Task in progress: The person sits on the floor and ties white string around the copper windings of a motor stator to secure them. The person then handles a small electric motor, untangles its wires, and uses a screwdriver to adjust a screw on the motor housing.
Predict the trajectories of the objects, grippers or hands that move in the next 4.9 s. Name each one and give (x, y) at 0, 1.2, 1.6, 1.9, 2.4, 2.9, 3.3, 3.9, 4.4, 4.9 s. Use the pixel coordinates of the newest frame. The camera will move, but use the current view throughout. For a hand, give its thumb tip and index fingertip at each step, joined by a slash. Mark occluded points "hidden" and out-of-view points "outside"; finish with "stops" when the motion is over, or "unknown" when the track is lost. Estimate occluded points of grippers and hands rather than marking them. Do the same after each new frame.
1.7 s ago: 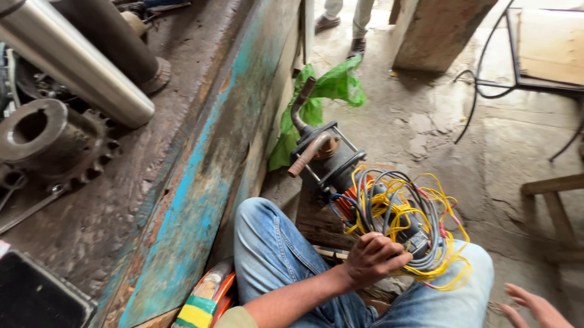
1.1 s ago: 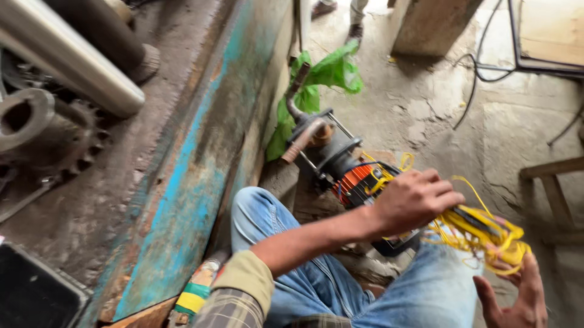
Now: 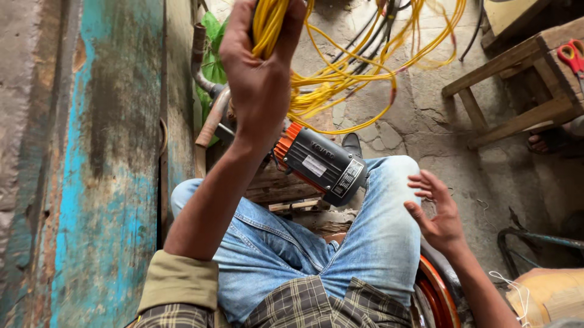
yellow wire bundle: (333, 64) hidden (495, 142) (422, 134) stops
black and orange pump motor: (287, 146) (287, 146) (287, 146) (287, 146) (285, 137) (285, 135) (261, 123) (269, 140) (276, 136) (276, 127)
dark grey power cable: (365, 41) (446, 109) (369, 20) (358, 46) (233, 63) (197, 109) (276, 77) stops
left hand: (301, 18)/(295, 16) (413, 113)/(411, 112) (351, 33)/(354, 36) (285, 18)/(286, 20) (239, 94)/(233, 75) (213, 150)/(207, 134) (223, 133)/(199, 112) (230, 82)/(225, 85) (248, 66)/(245, 68) (243, 69)/(239, 68)

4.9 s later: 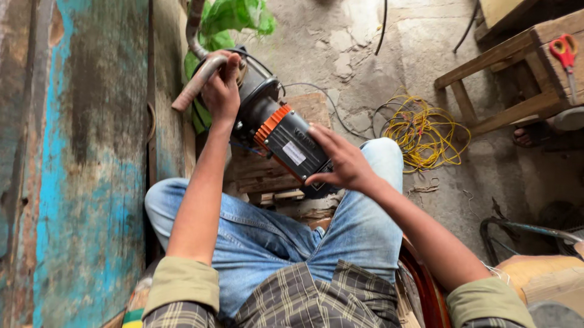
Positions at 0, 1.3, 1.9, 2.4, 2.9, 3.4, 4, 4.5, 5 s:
black and orange pump motor: (269, 120) (289, 113) (280, 116) (261, 124) (265, 126) (258, 121) (258, 121) (256, 120) (248, 133)
green-handled screwdriver: hidden outside outside outside outside (150, 323) (314, 192) (352, 151) (349, 140)
left hand: (235, 58)/(231, 57) (321, 180)/(315, 178) (70, 287)/(89, 279) (4, 251)/(10, 249) (41, 276)/(37, 275) (139, 275)/(130, 273) (282, 179)/(285, 175) (311, 152)/(312, 143) (309, 160)/(314, 162)
right hand: (311, 184)/(315, 129) (364, 133)/(362, 133) (347, 139)/(347, 139) (331, 150)/(334, 149) (331, 152)/(332, 151) (347, 148)/(341, 148) (320, 204)/(306, 189) (359, 157)/(349, 141) (355, 144)/(350, 136)

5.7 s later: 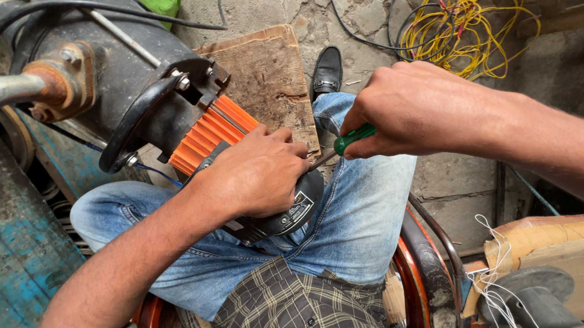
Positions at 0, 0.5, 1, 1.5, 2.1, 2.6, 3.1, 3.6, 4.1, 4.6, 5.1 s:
black and orange pump motor: (190, 126) (190, 126) (188, 129) (195, 121) (194, 120) (193, 123) (192, 128) (188, 135) (196, 129) (210, 123) (214, 107)
green-handled screwdriver: (340, 146) (340, 145) (334, 156) (350, 146) (351, 145) (348, 143) (345, 151) (328, 152) (336, 190) (352, 186) (362, 205)
left hand: (289, 185)/(294, 173) (289, 186)/(289, 176) (300, 158)/(294, 153) (298, 164)/(311, 155) (294, 174)/(318, 159) (293, 175)/(312, 161) (293, 175)/(304, 170) (312, 178)/(298, 172) (310, 182)/(317, 169) (321, 185)/(321, 172) (312, 173)/(319, 163)
right hand: (354, 157)/(347, 133) (351, 154)/(353, 132) (371, 143)/(361, 132) (365, 158)/(348, 129) (362, 164)/(364, 135) (363, 161)/(358, 134) (353, 168)/(358, 139) (356, 155)/(327, 141) (350, 172)/(330, 163) (374, 148)/(382, 135) (384, 182)/(381, 166)

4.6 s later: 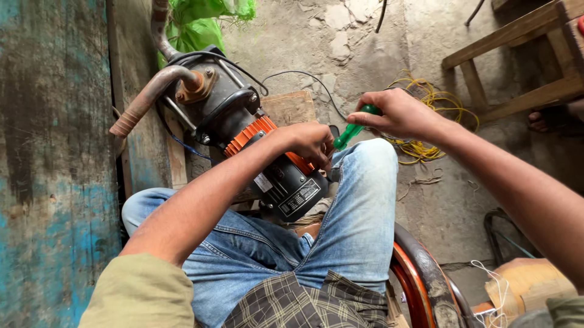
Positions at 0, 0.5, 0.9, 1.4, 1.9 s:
black and orange pump motor: (246, 135) (248, 129) (255, 128) (259, 119) (264, 118)
green-handled screwdriver: (345, 138) (354, 151) (401, 163) (403, 157) (408, 158)
left hand: (324, 170)/(324, 164) (317, 167)/(322, 162) (327, 159)/(335, 157) (330, 155)/(337, 149) (340, 155)/(351, 148)
right hand: (356, 122)/(360, 119) (366, 147)/(362, 138) (420, 169)/(424, 160) (423, 167)/(427, 160) (428, 170)/(432, 162)

